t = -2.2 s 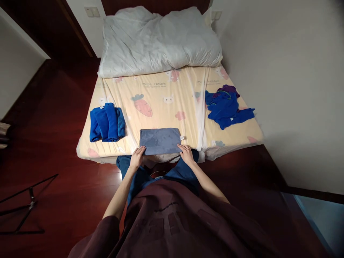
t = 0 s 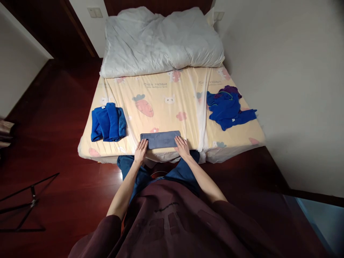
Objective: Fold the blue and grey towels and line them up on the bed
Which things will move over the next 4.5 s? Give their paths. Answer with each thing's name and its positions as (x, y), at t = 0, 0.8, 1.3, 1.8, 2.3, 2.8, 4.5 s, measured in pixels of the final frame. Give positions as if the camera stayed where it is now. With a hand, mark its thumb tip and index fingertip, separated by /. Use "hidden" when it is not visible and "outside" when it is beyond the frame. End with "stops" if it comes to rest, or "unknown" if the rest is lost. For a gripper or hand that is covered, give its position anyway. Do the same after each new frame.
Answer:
left hand: (145, 149)/(149, 140) (142, 150)/(143, 144) (141, 142)/(141, 141) (141, 141)/(141, 142) (154, 143)/(153, 134) (150, 147)/(147, 136) (146, 147)/(148, 142)
right hand: (176, 146)/(174, 138) (180, 146)/(178, 142) (179, 138)/(180, 141) (179, 140)/(180, 140) (167, 139)/(167, 132) (169, 145)/(170, 136) (168, 131)/(170, 127)

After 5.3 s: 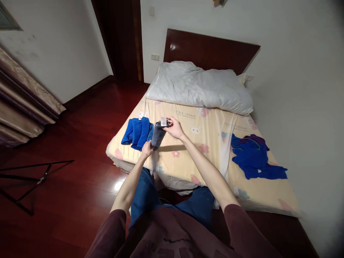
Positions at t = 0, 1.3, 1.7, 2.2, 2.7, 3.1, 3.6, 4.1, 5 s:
left hand: (153, 147)/(153, 143) (166, 188)/(169, 185) (164, 151)/(167, 150) (158, 148)/(160, 147) (155, 152)/(159, 149) (152, 150)/(156, 149) (148, 151)/(152, 148) (157, 189)/(160, 189) unknown
right hand: (162, 128)/(163, 119) (185, 185)/(184, 183) (193, 198)/(191, 197) (183, 179)/(182, 177) unknown

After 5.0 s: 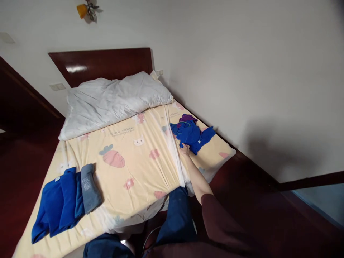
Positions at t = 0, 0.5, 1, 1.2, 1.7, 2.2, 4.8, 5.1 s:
long blue towel: (188, 134) (188, 135) (159, 179) (157, 185) (152, 204) (153, 231) (149, 161) (145, 164)
right hand: (181, 148)/(182, 144) (182, 150)/(180, 148) (146, 210)/(142, 212) (142, 221)/(137, 222) (147, 236)/(144, 246) (167, 222)/(163, 230) (203, 145)/(202, 142) (199, 137)/(197, 134)

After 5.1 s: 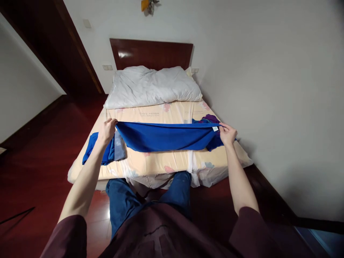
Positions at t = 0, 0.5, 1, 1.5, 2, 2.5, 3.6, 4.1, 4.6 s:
long blue towel: (167, 137) (166, 140) (167, 147) (167, 128) (166, 152) (166, 154) (164, 158) stops
left hand: (116, 122)/(118, 122) (110, 134)/(111, 136) (120, 127)/(119, 130) (120, 135)/(123, 133) (129, 169)/(130, 170) (133, 165)/(132, 169) (137, 148)/(134, 144) (133, 140)/(132, 141) (133, 137)/(132, 137)
right hand: (220, 127)/(219, 124) (225, 136)/(226, 135) (216, 126)/(218, 127) (219, 129)/(220, 129) (204, 157)/(204, 159) (204, 158)/(203, 156) (198, 138)/(198, 138) (195, 138)/(195, 138) unknown

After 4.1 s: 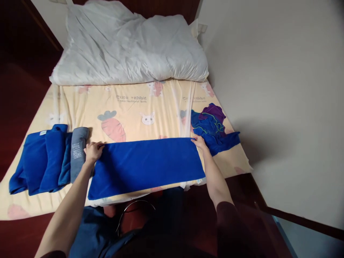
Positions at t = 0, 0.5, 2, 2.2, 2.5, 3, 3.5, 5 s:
left hand: (104, 145)/(103, 144) (101, 143)/(100, 140) (148, 171)/(147, 160) (147, 173)/(146, 162) (128, 179)/(123, 168) (108, 195)/(94, 186) (90, 216)/(89, 202) (87, 225)/(90, 214)

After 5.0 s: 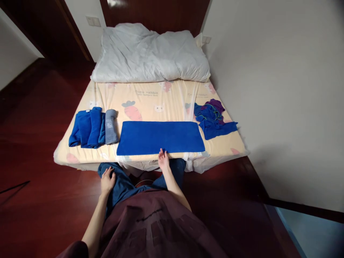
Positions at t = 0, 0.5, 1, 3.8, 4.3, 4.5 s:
long blue towel: (161, 138) (161, 138) hidden (160, 139) (162, 131) (166, 119)
left hand: (114, 173)/(115, 169) (114, 172)/(115, 169) (130, 156)/(131, 154) (162, 116)/(161, 118) (158, 100)/(158, 104) (150, 84)/(150, 91)

